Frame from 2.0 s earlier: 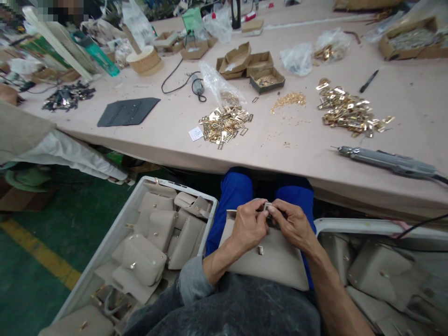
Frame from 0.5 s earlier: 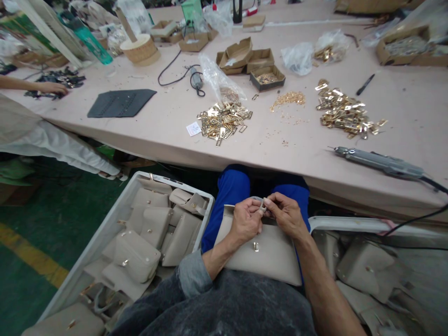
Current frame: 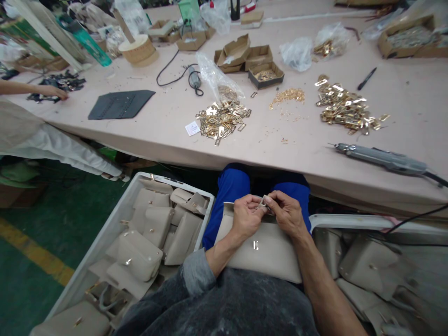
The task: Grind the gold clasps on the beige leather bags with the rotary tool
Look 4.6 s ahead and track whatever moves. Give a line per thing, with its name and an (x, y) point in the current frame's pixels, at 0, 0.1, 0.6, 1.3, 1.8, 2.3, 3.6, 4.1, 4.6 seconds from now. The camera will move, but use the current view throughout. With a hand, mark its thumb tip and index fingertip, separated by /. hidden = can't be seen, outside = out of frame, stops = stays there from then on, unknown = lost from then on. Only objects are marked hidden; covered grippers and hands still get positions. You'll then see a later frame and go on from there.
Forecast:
beige leather bag: (260, 246) (260, 247) (261, 247) (259, 245) (259, 247) (259, 247) (231, 222) (232, 225) (232, 228)
gold clasp plate: (262, 203) (263, 203) (263, 204) (264, 202) (263, 198) (261, 199) (249, 194) (249, 195) (248, 197)
left hand: (273, 207)/(265, 205) (272, 205)/(266, 206) (270, 206)/(268, 205) (270, 206)/(267, 203) (268, 202)/(265, 201) (267, 202)/(264, 200) (258, 195)/(254, 202) unknown
right hand: (267, 199)/(267, 205) (267, 198)/(267, 205) (267, 198)/(267, 203) (267, 196)/(268, 200) (261, 202)/(264, 197) (261, 202)/(264, 195) (248, 182)/(252, 189) (210, 142)/(220, 142) (222, 144)/(225, 139)

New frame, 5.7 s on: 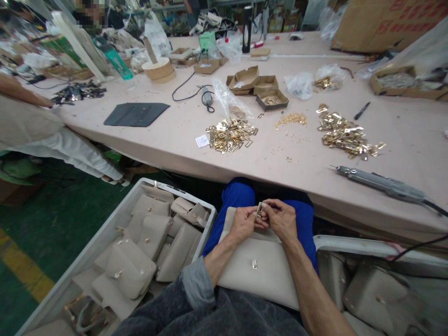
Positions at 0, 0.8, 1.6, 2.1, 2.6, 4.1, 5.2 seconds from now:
beige leather bag: (258, 263) (257, 264) (260, 265) (261, 266) (262, 266) (259, 268) (261, 248)
gold clasp plate: (260, 210) (260, 210) (263, 215) (262, 211) (264, 211) (267, 219) (264, 211)
left hand: (263, 212)/(268, 213) (264, 214)/(265, 214) (267, 219)/(271, 219) (267, 213)/(269, 215) (268, 211)/(269, 219) (271, 217)/(270, 225) (268, 211)/(267, 222)
right hand: (262, 203)/(263, 203) (259, 202)/(259, 203) (268, 211)/(264, 209) (265, 204)/(261, 202) (266, 208)/(260, 205) (268, 211)/(265, 213) (302, 167)/(307, 158)

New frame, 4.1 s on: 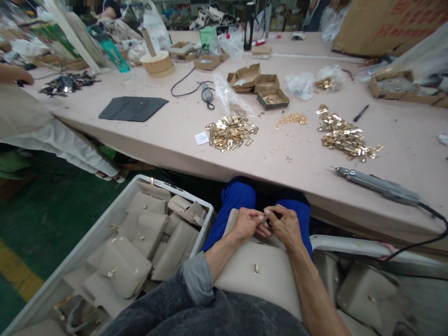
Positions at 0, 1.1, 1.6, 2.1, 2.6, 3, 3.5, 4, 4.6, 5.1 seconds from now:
beige leather bag: (258, 267) (259, 248) (257, 248) (257, 250) stops
grey corded rotary tool: (379, 186) (379, 186) (379, 186) (379, 186) (377, 182) (379, 180) (380, 176) (350, 170) (335, 162) (336, 162)
right hand: (267, 210)/(265, 212) (304, 166)/(308, 158) (278, 181)/(279, 165) (285, 177)/(287, 164) (365, 176)/(390, 187) (366, 172)/(426, 186) (381, 172)/(387, 169) (353, 155)/(359, 159) (335, 144)/(339, 153) (336, 146)/(339, 153)

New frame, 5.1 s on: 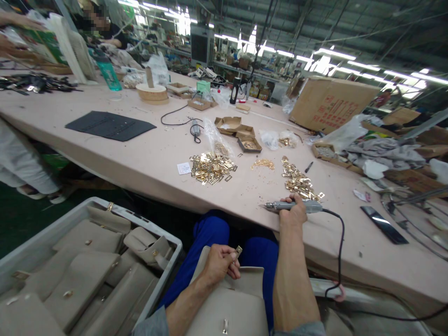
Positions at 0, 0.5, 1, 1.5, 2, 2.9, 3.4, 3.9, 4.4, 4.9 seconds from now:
beige leather bag: (230, 303) (229, 306) (230, 299) (231, 321) (230, 322) (229, 323) (229, 325) stops
grey corded rotary tool: (295, 206) (297, 208) (304, 210) (284, 246) (275, 245) (267, 244) (263, 243) (267, 246) (264, 244) (263, 245)
right hand: (294, 192)/(297, 198) (295, 194)/(299, 201) (302, 198)/(305, 203) (275, 229)/(283, 234) (263, 227)/(269, 233) (253, 227)/(255, 231) (247, 229)/(251, 231) (250, 228)/(254, 233) (248, 227)/(253, 231) (246, 229)/(251, 232)

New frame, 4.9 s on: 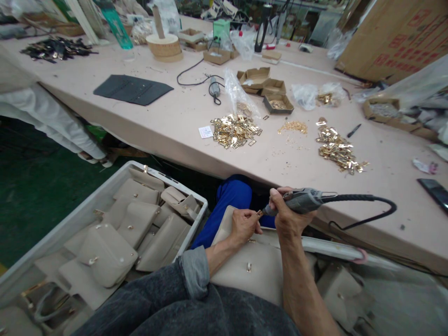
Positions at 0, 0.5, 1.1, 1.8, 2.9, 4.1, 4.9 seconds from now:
beige leather bag: (251, 263) (252, 263) (253, 261) (253, 258) (255, 247) stops
grey corded rotary tool: (295, 203) (318, 208) (350, 216) (354, 205) hidden (329, 174) (330, 177)
left hand: (262, 213)/(262, 227) (261, 212)/(261, 223) (259, 215)/(261, 217) (261, 209)/(263, 213) stops

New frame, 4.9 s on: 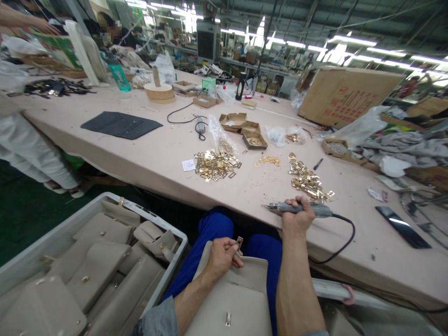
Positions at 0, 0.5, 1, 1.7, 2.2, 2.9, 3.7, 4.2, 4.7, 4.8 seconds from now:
beige leather bag: (233, 297) (233, 297) (234, 309) (232, 311) stops
grey corded rotary tool: (301, 209) (301, 209) (297, 228) (277, 239) (276, 239) (285, 244) (283, 245) (282, 245) (278, 243) (278, 243)
right hand: (302, 199)/(304, 202) (301, 197)/(304, 201) (295, 219)/(299, 223) (271, 230)/(277, 230) (269, 229)/(275, 229) (279, 233)/(285, 234) (276, 233)/(282, 235) (274, 232)/(280, 234) (268, 230)/(274, 233) (267, 230)/(273, 233)

